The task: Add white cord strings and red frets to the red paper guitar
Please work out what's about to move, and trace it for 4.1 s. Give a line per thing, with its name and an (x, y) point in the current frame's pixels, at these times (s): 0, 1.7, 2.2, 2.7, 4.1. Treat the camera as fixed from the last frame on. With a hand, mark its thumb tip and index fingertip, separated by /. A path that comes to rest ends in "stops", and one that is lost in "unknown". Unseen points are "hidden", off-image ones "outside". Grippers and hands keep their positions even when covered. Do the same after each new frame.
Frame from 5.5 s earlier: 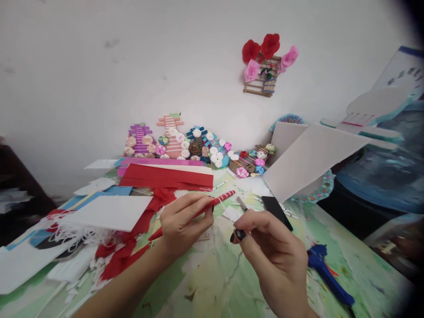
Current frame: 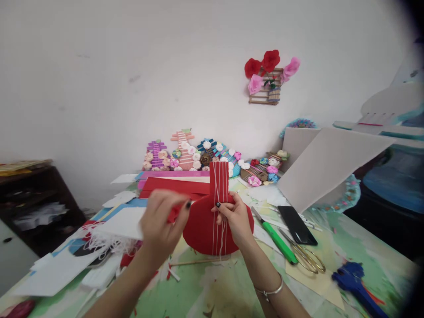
red paper guitar: (213, 223) (213, 222) (213, 221) (214, 223) (203, 199)
white cord string: (221, 230) (221, 234) (221, 235) (222, 232) (199, 206)
right hand: (218, 203)/(226, 194) (219, 204)/(229, 194) (219, 205)/(228, 194) (219, 203)/(229, 193) (201, 222)/(202, 229)

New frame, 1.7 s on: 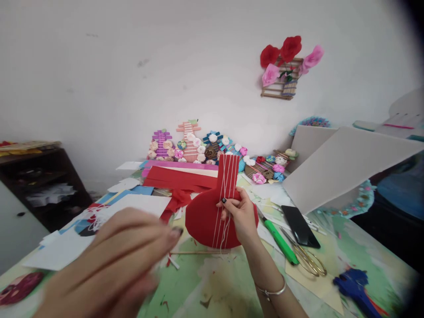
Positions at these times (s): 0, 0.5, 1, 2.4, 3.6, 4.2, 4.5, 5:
red paper guitar: (217, 216) (217, 216) (218, 218) (208, 192) (193, 183) stops
white cord string: (225, 230) (224, 230) (226, 227) (203, 200) (192, 204) stops
right hand: (224, 199)/(234, 190) (224, 200)/(233, 190) (225, 199)/(234, 189) (204, 216)/(205, 222) (198, 224)/(199, 231) (198, 222)/(200, 230) (198, 221)/(201, 232) (198, 224)/(201, 236)

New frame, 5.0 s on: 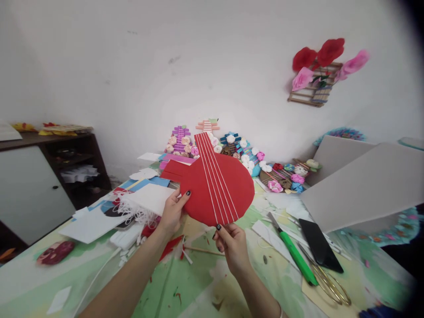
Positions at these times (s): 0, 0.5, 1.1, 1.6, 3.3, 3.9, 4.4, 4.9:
red paper guitar: (216, 185) (242, 222) (256, 253) (265, 258) (263, 261) (264, 260) (263, 258) (260, 255)
blue hot glue gun: (381, 314) (381, 314) (381, 314) (381, 314) hidden outside outside outside
white cord string: (213, 205) (238, 238) (249, 265) (259, 268) (263, 290) (261, 286) (260, 284) (257, 277)
left hand: (191, 191)/(190, 182) (218, 219)/(216, 211) (229, 270)/(233, 249) (255, 284)/(263, 285) (253, 295)/(268, 301) (252, 282)/(262, 282) (252, 281)/(261, 278) (249, 273)/(257, 272)
right hand: (218, 224)/(220, 236) (243, 258)/(244, 269) (253, 286)/(252, 295) (263, 287)/(261, 299) unknown

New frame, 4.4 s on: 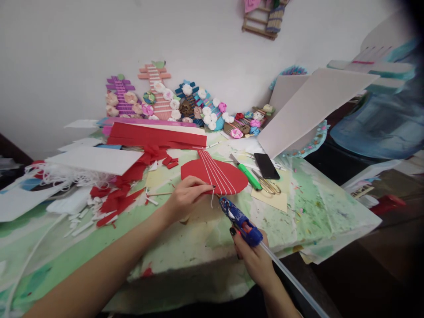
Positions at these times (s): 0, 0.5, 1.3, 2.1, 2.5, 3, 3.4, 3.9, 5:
blue hot glue gun: (241, 222) (235, 220) (241, 220) (305, 196) (306, 200) stops
right hand: (232, 230)/(237, 240) (227, 226)/(234, 238) (230, 228)/(231, 231) (300, 198)/(304, 196) (206, 202)/(205, 197) (216, 198)/(215, 203) (217, 202)/(217, 208) (212, 206)/(212, 212) (216, 209)/(215, 212)

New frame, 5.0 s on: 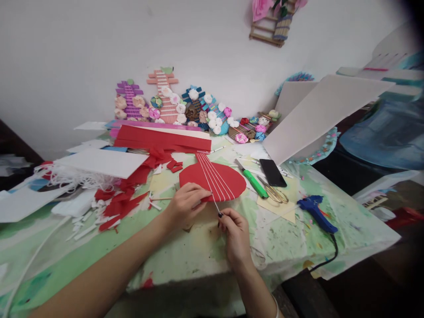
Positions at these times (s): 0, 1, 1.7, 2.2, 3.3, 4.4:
red paper guitar: (213, 180) (213, 181) (212, 163) (200, 132) (197, 140) (194, 132)
white cord string: (214, 199) (215, 198) (207, 169) (197, 110) (197, 120) (175, 108)
left hand: (204, 198)/(212, 196) (206, 200)/(214, 197) (198, 174)/(207, 167) (188, 115)/(190, 104) (201, 128)/(195, 113) (173, 111)/(172, 113)
right hand: (221, 217)/(220, 221) (215, 211)/(214, 214) (209, 176)/(209, 183) (205, 122)/(204, 133) (206, 133)/(208, 149) (317, 214)/(326, 213)

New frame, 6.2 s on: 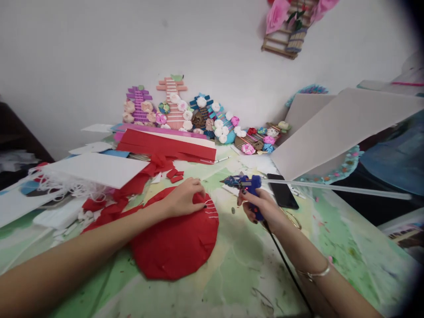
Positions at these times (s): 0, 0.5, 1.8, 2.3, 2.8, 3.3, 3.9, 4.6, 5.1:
blue hot glue gun: (246, 189) (237, 202) (232, 204) (231, 204) (230, 205) (232, 205) (240, 200) (239, 202) (237, 203)
left hand: (205, 204)/(202, 203) (203, 201)/(204, 207) (201, 202)/(203, 204) (200, 200)/(202, 203) (199, 200)/(202, 202) (202, 202)/(202, 203) (197, 200)/(201, 200) (206, 204)/(205, 206) (204, 203)/(203, 206)
right hand: (244, 194)/(243, 202) (234, 208)/(234, 214) (227, 211)/(230, 216) (226, 211)/(229, 217) (225, 212)/(229, 216) (227, 211)/(230, 215) (233, 207)/(236, 213) stops

